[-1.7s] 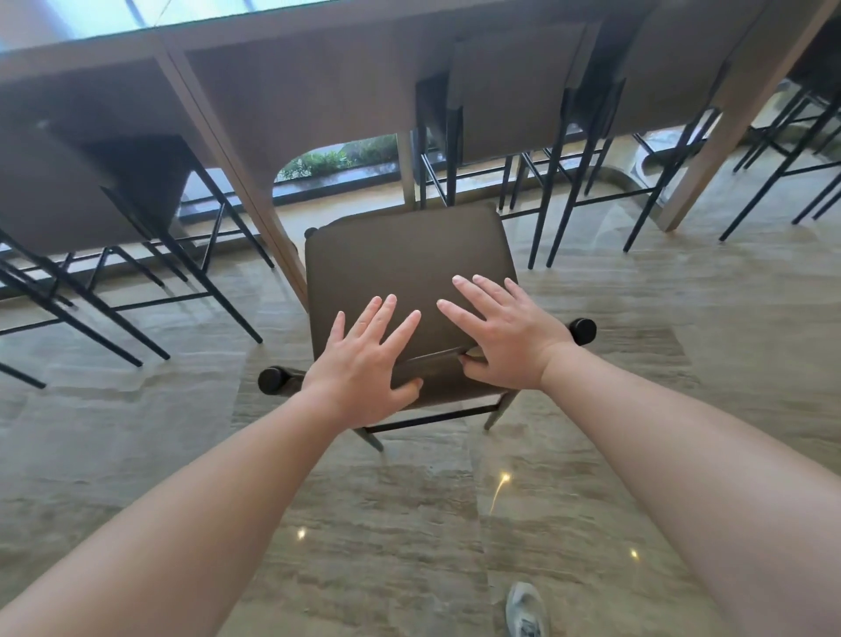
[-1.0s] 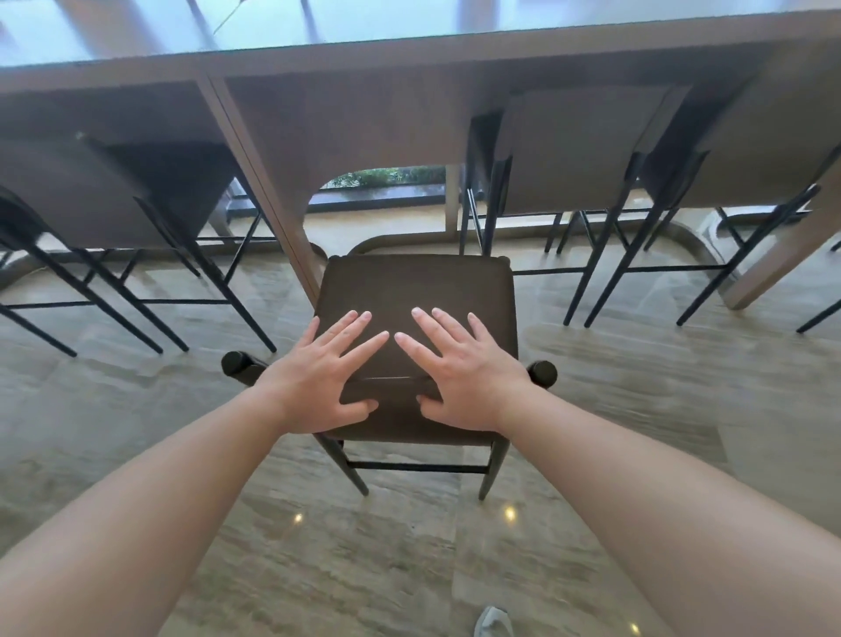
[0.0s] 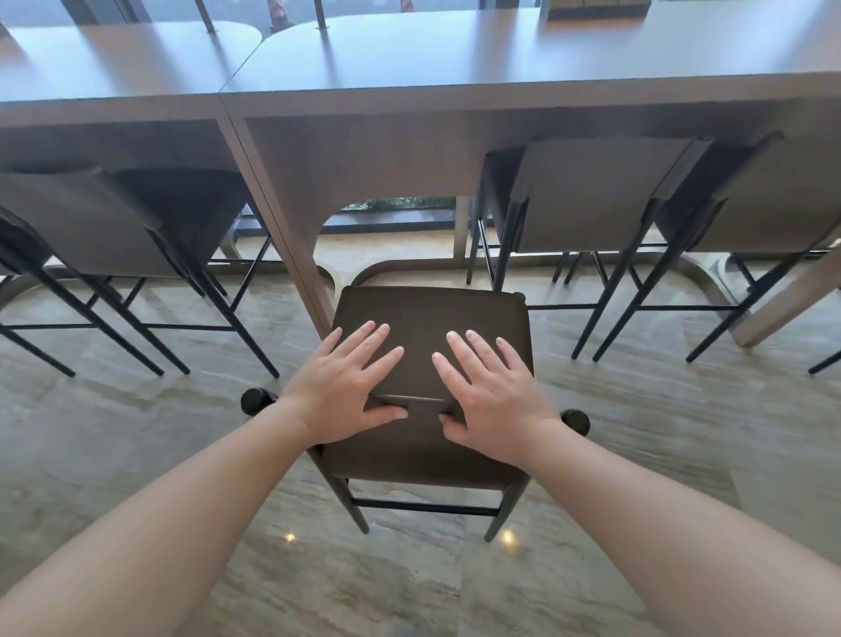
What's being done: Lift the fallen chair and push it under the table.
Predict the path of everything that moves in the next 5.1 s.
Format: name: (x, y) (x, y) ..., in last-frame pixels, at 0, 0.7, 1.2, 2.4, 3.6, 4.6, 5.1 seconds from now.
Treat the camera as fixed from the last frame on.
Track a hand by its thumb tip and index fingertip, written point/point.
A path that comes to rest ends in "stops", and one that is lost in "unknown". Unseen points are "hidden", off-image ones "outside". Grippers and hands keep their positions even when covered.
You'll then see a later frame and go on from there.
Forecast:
brown bar chair with black legs: (427, 401) (420, 363) (416, 330) (418, 266) (419, 183) (440, 175) (434, 154)
left hand: (405, 411)/(395, 353) (369, 315)/(356, 257) (355, 283)/(344, 234) (337, 237)/(305, 205) (360, 158)/(332, 141) (381, 146)/(365, 128) (395, 100)/(380, 63)
right hand: (448, 419)/(445, 359) (515, 336)/(529, 286) (502, 295)/(519, 245) (452, 196)/(460, 150) (444, 122)/(444, 89) (469, 121)/(477, 89) (494, 120)/(507, 91)

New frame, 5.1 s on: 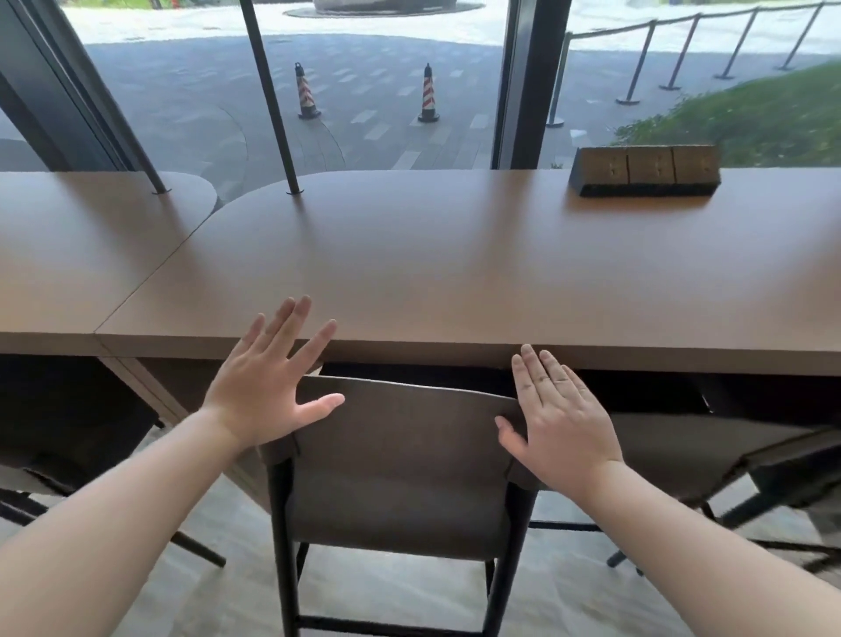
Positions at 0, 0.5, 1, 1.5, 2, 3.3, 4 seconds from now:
brown bar chair with black legs: (401, 486) (324, 469) (312, 478) (295, 481) (309, 486) (370, 484) (342, 465)
left hand: (341, 390)/(326, 318) (281, 356)/(277, 294) (271, 359)/(278, 305) (245, 376)/(261, 323) (245, 416)/(240, 353) (301, 472)/(290, 398) (273, 439)/(263, 368)
right hand: (507, 413)/(528, 360) (440, 424)/(466, 377) (415, 448)/(440, 399) (385, 458)/(408, 414) (397, 460)/(414, 397) (447, 476)/(444, 404) (410, 463)/(413, 397)

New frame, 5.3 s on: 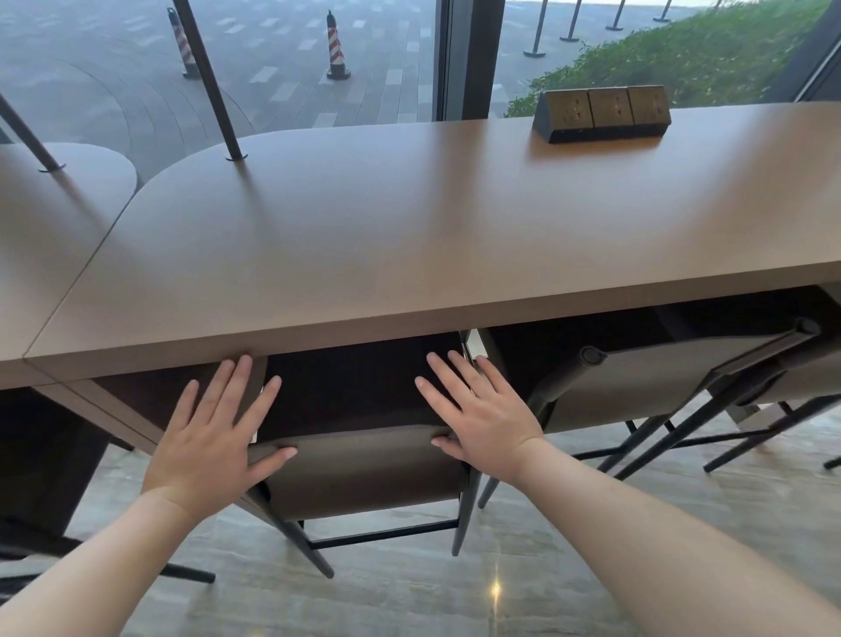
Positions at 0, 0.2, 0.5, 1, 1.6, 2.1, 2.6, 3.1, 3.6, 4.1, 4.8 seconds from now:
brown bar chair with black legs: (361, 447) (362, 446) (367, 443) (365, 433) (372, 430) (376, 430) (374, 431) (373, 429) (371, 409) stops
left hand: (289, 449)/(270, 372) (289, 454)/(263, 379) (300, 444)/(274, 371) (298, 434)/(281, 367) (307, 429)/(287, 364) (311, 425)/(294, 364) (311, 426)/(296, 364) (312, 429)/(295, 366) (273, 447)/(235, 382) outside unknown
right hand: (439, 435)/(426, 374) (437, 435)/(426, 376) (445, 425)/(435, 367) (440, 415)/(428, 359) (444, 408)/(433, 352) (447, 405)/(437, 350) (457, 417)/(446, 362) (458, 420)/(443, 362) (432, 438)/(417, 379) (282, 613)/(258, 507) unknown

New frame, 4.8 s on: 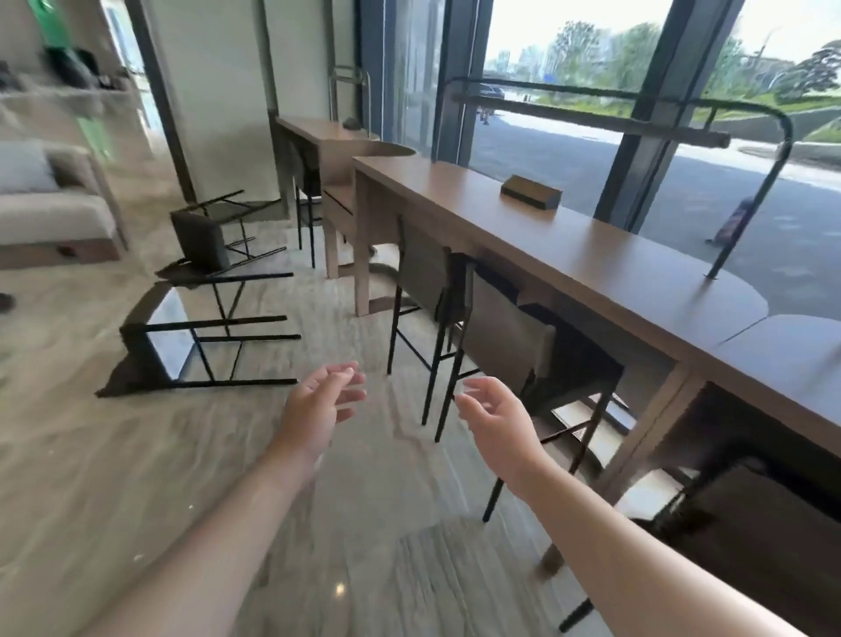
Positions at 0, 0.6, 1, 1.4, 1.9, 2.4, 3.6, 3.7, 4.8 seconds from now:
left hand: (345, 376)/(358, 371) (106, 361)/(120, 353) (84, 279)/(97, 275) outside outside outside outside outside outside
right hand: (459, 396)/(460, 384) (233, 344)/(233, 335) (188, 266)/(186, 265) (94, 244)/(91, 241) outside outside outside outside outside/(2, 160)

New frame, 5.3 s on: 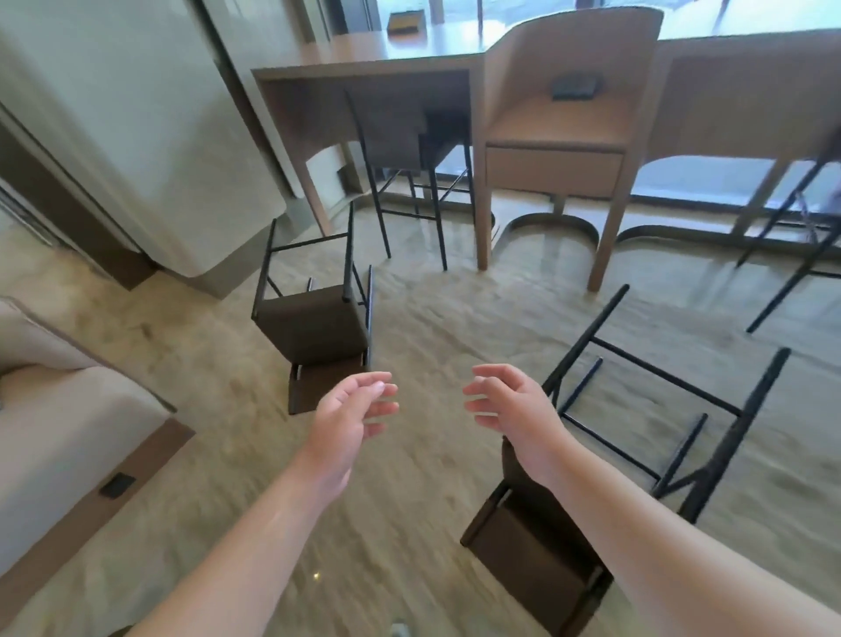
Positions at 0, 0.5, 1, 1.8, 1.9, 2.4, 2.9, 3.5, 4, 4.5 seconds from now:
brown bar chair with black legs: (591, 479) (591, 479) (591, 479) (591, 479) (591, 479) (591, 479) (591, 479) (566, 506) (566, 507) (577, 496)
left hand: (376, 385)/(389, 380) (384, 323)/(401, 321) (405, 334)/(423, 333) (523, 484)/(533, 486) (525, 502)/(533, 504) (523, 535)/(528, 539) (505, 584)/(520, 556) (496, 573)/(521, 556) (494, 570)/(523, 565) (503, 560)/(533, 555)
right hand: (477, 381)/(469, 371) (474, 376)/(475, 367) (495, 398)/(495, 388) (577, 525)/(574, 517) (573, 539)/(570, 531) (559, 565)/(558, 562) (534, 602)/(546, 581) (522, 608)/(538, 574) (521, 599)/(536, 568) (537, 596)/(539, 559)

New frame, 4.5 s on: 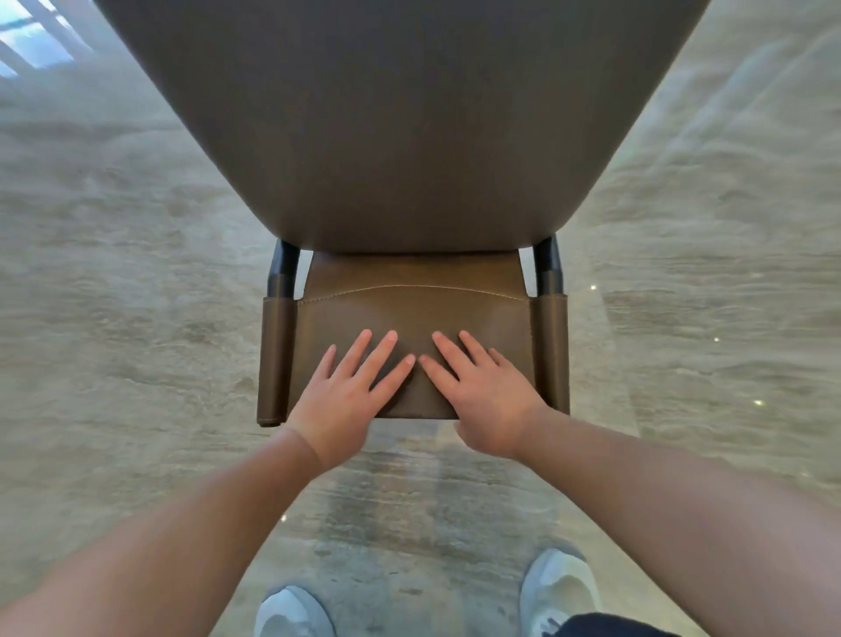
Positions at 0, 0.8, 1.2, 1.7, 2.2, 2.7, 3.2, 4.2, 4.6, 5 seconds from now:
brown bar chair with black legs: (414, 177) outside outside outside outside outside outside outside outside outside

